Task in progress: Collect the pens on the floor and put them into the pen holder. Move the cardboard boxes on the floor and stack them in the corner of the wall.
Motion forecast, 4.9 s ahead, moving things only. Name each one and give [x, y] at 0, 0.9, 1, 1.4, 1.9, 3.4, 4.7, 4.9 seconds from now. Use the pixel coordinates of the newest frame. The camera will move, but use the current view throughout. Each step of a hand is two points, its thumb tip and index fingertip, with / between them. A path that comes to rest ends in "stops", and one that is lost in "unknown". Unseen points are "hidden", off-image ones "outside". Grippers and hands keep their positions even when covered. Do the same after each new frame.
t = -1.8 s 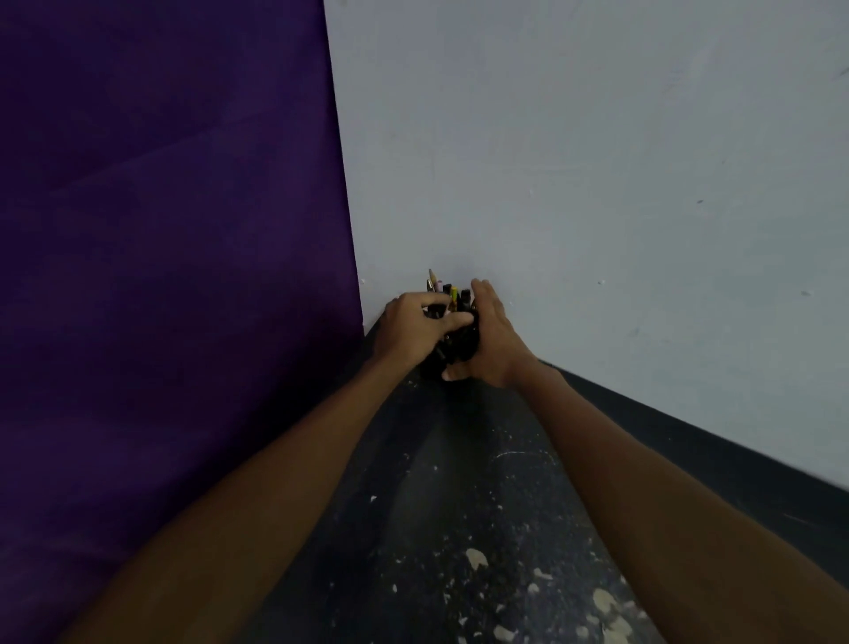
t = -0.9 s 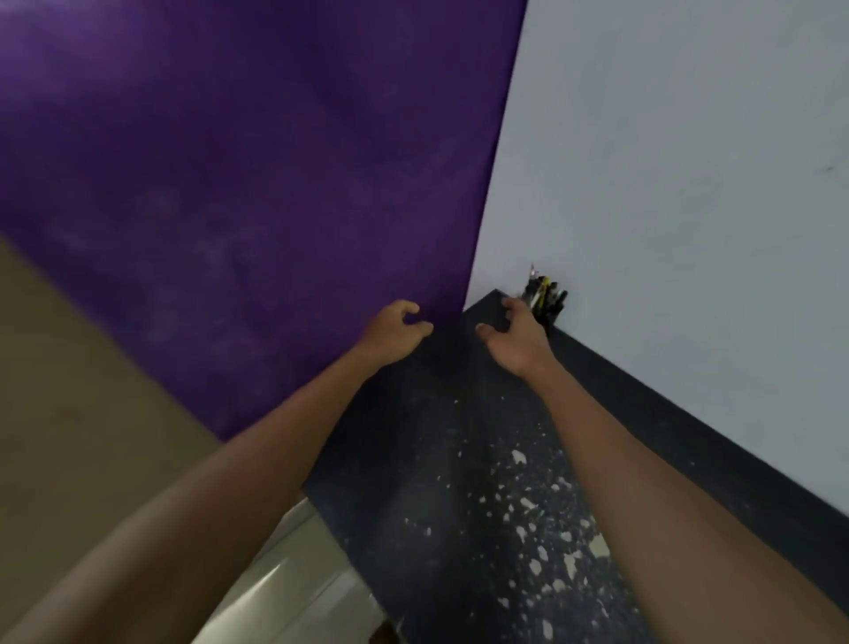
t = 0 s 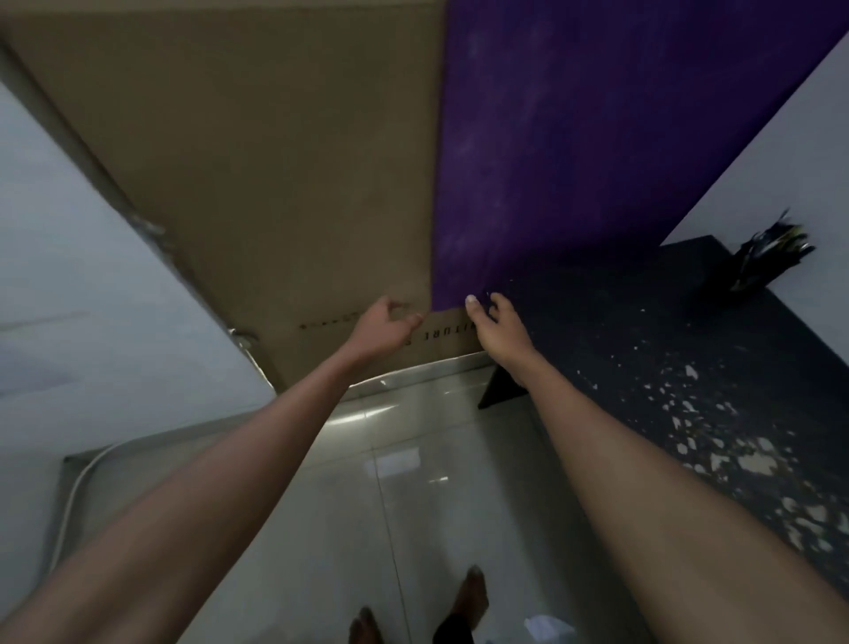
left hand: [420, 312]/[401, 301] [220, 478]/[219, 476] [189, 518]/[186, 513] outside outside outside outside outside
right hand: [467, 295]/[493, 293] [313, 409]/[330, 406] [290, 432]/[306, 427] [158, 553]/[192, 522] outside outside outside outside

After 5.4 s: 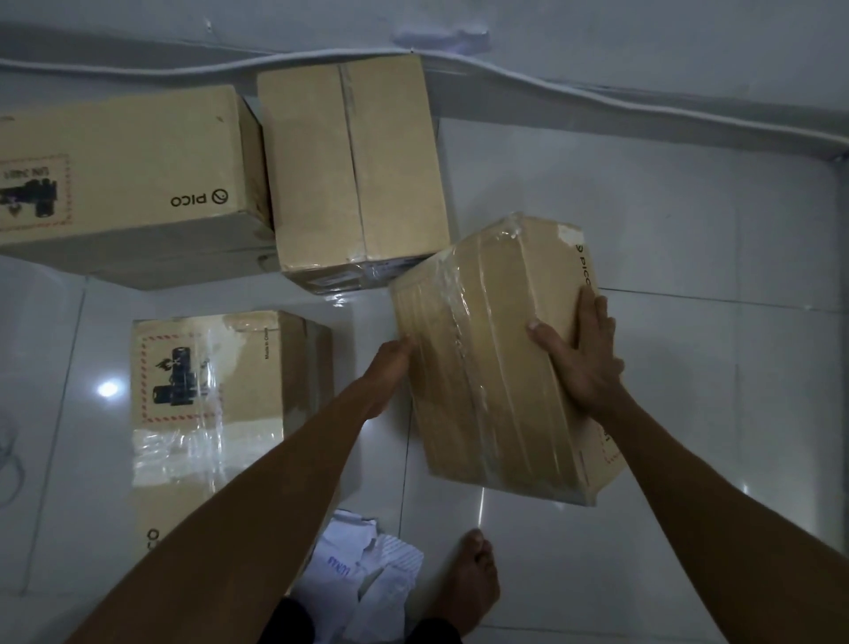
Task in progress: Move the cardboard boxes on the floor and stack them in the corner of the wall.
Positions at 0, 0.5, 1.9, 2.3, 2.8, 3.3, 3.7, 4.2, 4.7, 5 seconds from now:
cardboard box with wide clear tape: [501, 361] [485, 408] hidden hidden hidden hidden outside outside outside [848, 235]
left hand: [416, 338]/[418, 346] [385, 362]/[388, 369] unknown
right hand: [530, 324]/[586, 282] [589, 339]/[545, 351] unknown

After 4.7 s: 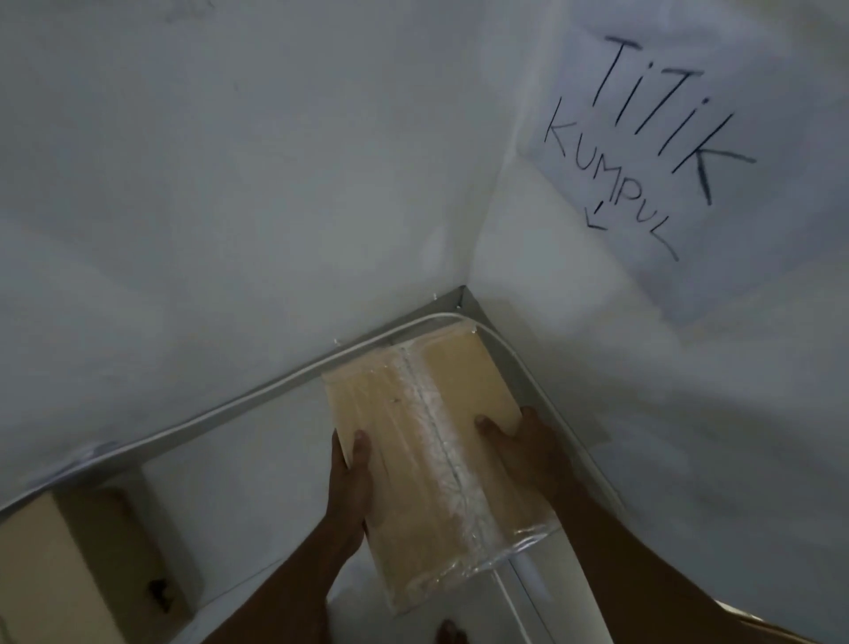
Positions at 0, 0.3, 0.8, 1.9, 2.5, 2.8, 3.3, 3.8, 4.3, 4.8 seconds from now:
cardboard box with wide clear tape: [435, 461] [429, 440] [423, 432] [442, 399] [442, 392] [449, 380] stops
left hand: [361, 428]/[351, 419] [369, 413]/[361, 403] [376, 419]/[364, 408] [396, 383]/[373, 384] [394, 379]/[370, 382] [377, 395]/[359, 393] [283, 438]/[270, 434] outside outside outside
right hand: [477, 416]/[516, 413] [459, 404]/[493, 401] [459, 426]/[510, 410] [483, 398]/[536, 427] [483, 407]/[551, 416] [471, 413]/[521, 412] [449, 434]/[501, 429] [358, 621]/[445, 537] outside outside

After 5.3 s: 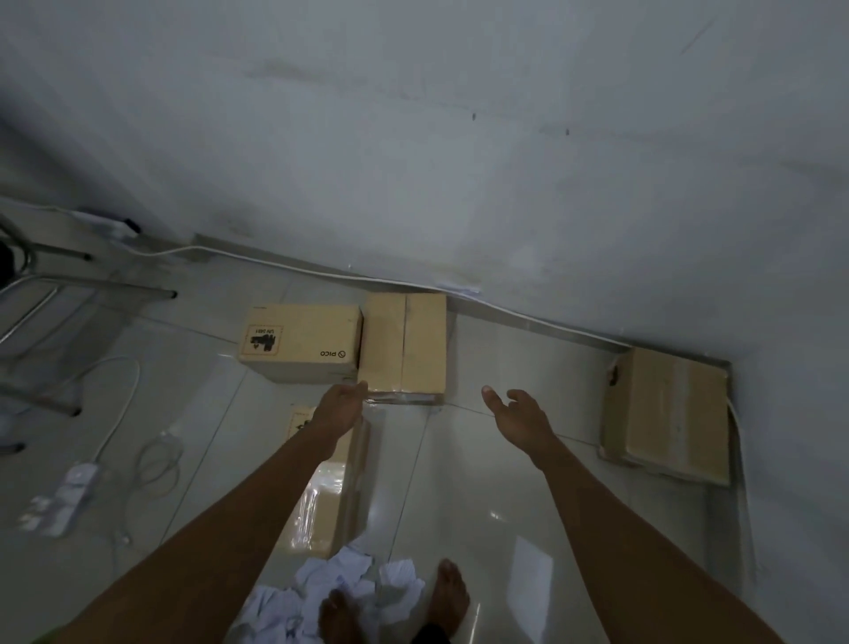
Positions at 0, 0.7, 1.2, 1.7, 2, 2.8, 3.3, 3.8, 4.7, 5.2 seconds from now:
cardboard box with a narrow top seam: [403, 345] [403, 345] [403, 345] [414, 347] [418, 359] [441, 362] [457, 376] [483, 398] [616, 461] [672, 482]
left hand: [361, 384]/[364, 392] [346, 332]/[328, 335] [377, 351]/[360, 369] [382, 355]/[361, 371] [389, 362]/[372, 369] [391, 375]/[384, 367] [392, 362]/[379, 361] [405, 370]/[386, 370] [590, 458]/[555, 422] [672, 484]/[635, 447]
right hand: [483, 385]/[507, 392] [432, 312]/[461, 323] [442, 322]/[470, 328] [428, 333]/[455, 339] [434, 341]/[459, 351] [458, 354]/[474, 361] [491, 360]/[506, 372] [544, 399]/[563, 419] [792, 525]/[771, 522] outside

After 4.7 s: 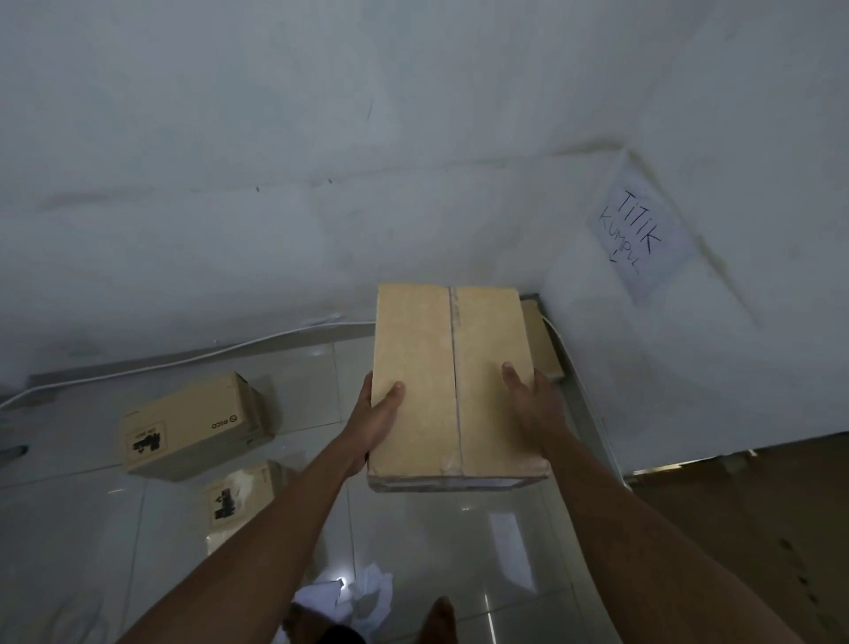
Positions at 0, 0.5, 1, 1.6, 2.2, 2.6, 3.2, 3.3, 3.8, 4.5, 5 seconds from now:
cardboard box with a narrow top seam: [455, 385] [503, 379] [518, 342] [545, 316] [546, 325] [525, 328] [516, 325] [517, 325] [515, 327] [524, 319] [531, 314]
left hand: [401, 380]/[386, 372] [451, 372]/[436, 364] [471, 330]/[455, 327] [506, 306]/[491, 304] [517, 323]/[501, 321] [499, 329]/[486, 329] [494, 329]/[485, 326] [495, 329]/[487, 325] [494, 330]/[479, 333] [501, 314]/[490, 312] [509, 309]/[494, 307]
right hand: [505, 361]/[516, 369] [555, 344]/[563, 357] [573, 319]/[582, 328] [591, 301]/[606, 312] [583, 312]/[594, 318] [553, 313]/[562, 324] [541, 317]/[552, 322] [541, 321]/[555, 322] [564, 341]/[583, 363] [559, 337]/[553, 364] [566, 330]/[559, 356]

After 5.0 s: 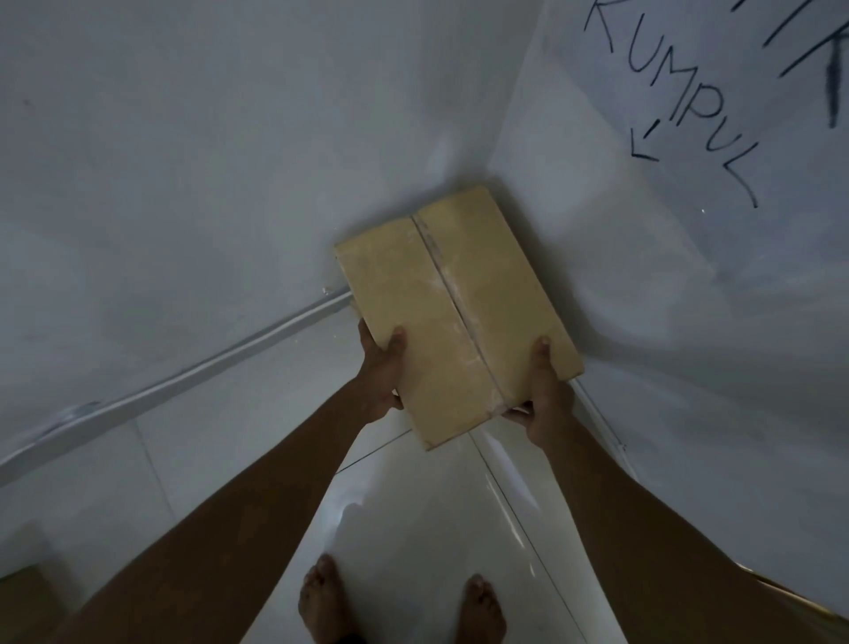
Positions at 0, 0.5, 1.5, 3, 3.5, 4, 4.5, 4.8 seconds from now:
cardboard box with a narrow top seam: [455, 315] [457, 310] [455, 296] [455, 296] [455, 296] [455, 296] hidden hidden
left hand: [403, 323]/[375, 315] [404, 320]/[374, 313] [307, 454]/[287, 430] unknown
right hand: [536, 336]/[529, 374] [535, 333]/[534, 368] [516, 365]/[548, 418] unknown

